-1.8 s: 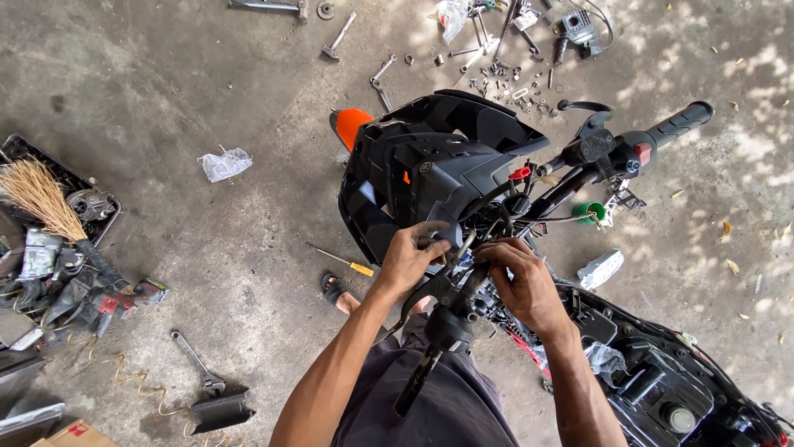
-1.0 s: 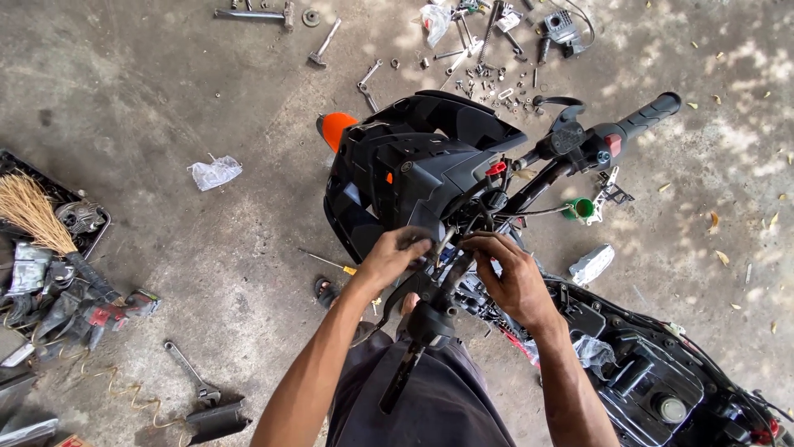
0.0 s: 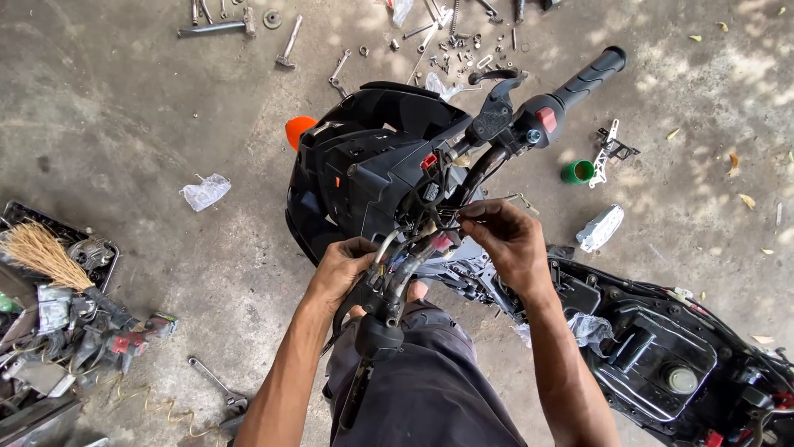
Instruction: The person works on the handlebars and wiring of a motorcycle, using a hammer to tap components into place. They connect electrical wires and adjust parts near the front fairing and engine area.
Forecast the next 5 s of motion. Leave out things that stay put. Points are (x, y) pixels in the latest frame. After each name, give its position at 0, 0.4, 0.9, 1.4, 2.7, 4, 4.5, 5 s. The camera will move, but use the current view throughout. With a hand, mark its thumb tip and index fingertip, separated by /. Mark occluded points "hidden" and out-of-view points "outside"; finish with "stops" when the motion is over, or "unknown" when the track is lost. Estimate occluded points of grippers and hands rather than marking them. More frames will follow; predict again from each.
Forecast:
red wire connector: (442, 242) (418, 251) (408, 229) (399, 244) hidden hidden hidden hidden
right hand: (461, 226)/(464, 215) (438, 239)/(430, 227) (418, 223)/(416, 217) (398, 236)/(390, 233) (442, 243)/(405, 240) (437, 252)/(405, 243) (435, 257)/(404, 241) (426, 248)/(397, 241)

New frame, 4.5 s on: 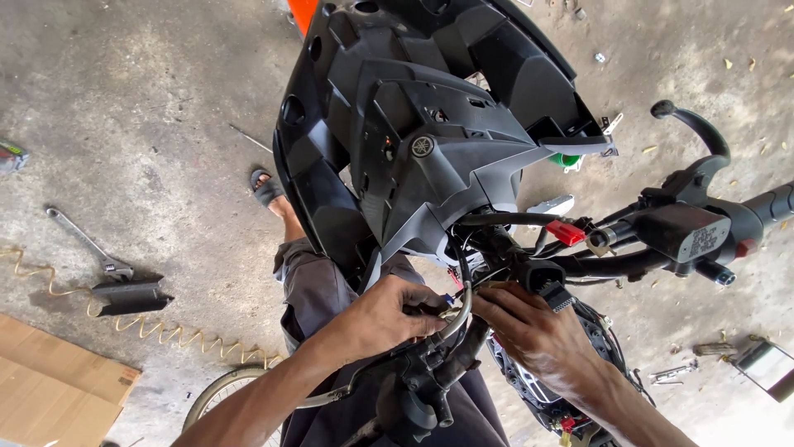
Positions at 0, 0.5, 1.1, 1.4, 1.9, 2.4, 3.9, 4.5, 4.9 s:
left hand: (449, 322)/(453, 316) (461, 316)/(462, 314) (451, 323)/(453, 327) (458, 319)/(462, 318) (451, 324)/(458, 315) (463, 314)/(467, 311) (436, 327)/(446, 286) (463, 326)/(463, 305) (462, 331)/(451, 310)
right hand: (493, 321)/(470, 297) (493, 314)/(464, 297) (492, 320)/(468, 297) (504, 312)/(465, 299) (494, 312)/(465, 297) (500, 308)/(464, 300) (450, 332)/(445, 318) (426, 321)/(427, 298) (429, 326)/(432, 305)

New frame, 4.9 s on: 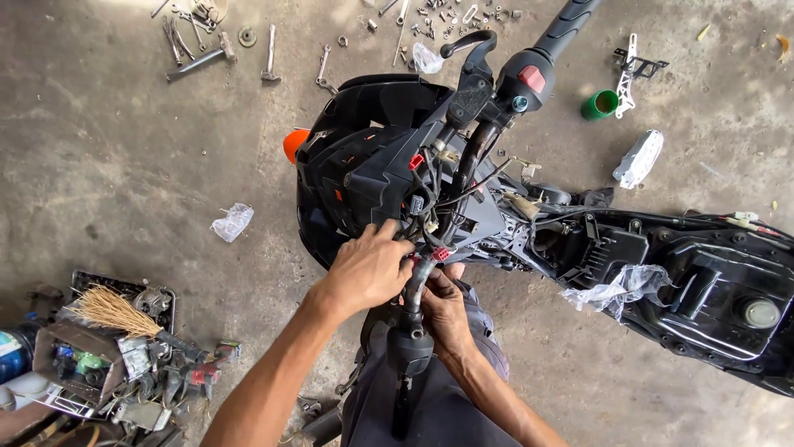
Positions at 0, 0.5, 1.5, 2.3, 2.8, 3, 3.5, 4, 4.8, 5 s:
red wire connector: (440, 253) (440, 253) (411, 249) (414, 255) hidden hidden hidden hidden hidden (415, 253)
blue wire connector: hidden hidden (399, 259) (411, 268) (410, 265) (406, 263) (407, 268) (407, 272) (416, 281) (411, 274)
left hand: (409, 265)/(409, 260) (402, 269)/(412, 257) (377, 260)/(380, 243) (401, 276)/(421, 270) (414, 285)/(424, 268) (407, 287)/(419, 267) (401, 283)/(416, 276) (401, 278)/(416, 273) (404, 281)/(414, 264) (398, 276)/(412, 262)
right hand: (412, 283)/(414, 271) (447, 268)/(458, 241) (417, 264)/(401, 257) (437, 261)/(413, 250) (425, 243)/(426, 251) (423, 245)/(422, 250) (432, 239)/(390, 234) (426, 237)/(390, 232) (445, 246)/(442, 238) (426, 286)/(431, 263)

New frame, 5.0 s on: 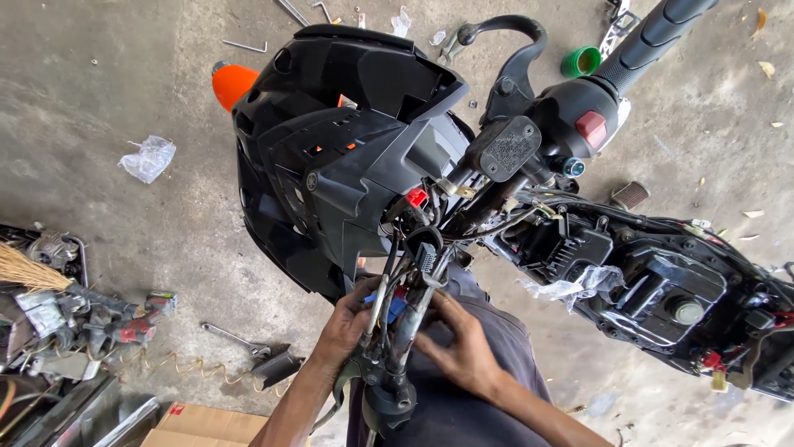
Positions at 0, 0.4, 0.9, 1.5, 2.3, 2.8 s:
left hand: (377, 309)/(390, 280) (369, 316)/(390, 279) (378, 311)/(390, 283) (382, 308)/(389, 283) (383, 302)/(395, 276) (153, 378)/(182, 359)
right hand: (414, 333)/(417, 296) (398, 340)/(409, 294) (387, 336)/(400, 322) (388, 339)/(397, 323) (405, 326)/(410, 320) outside/(432, 432)

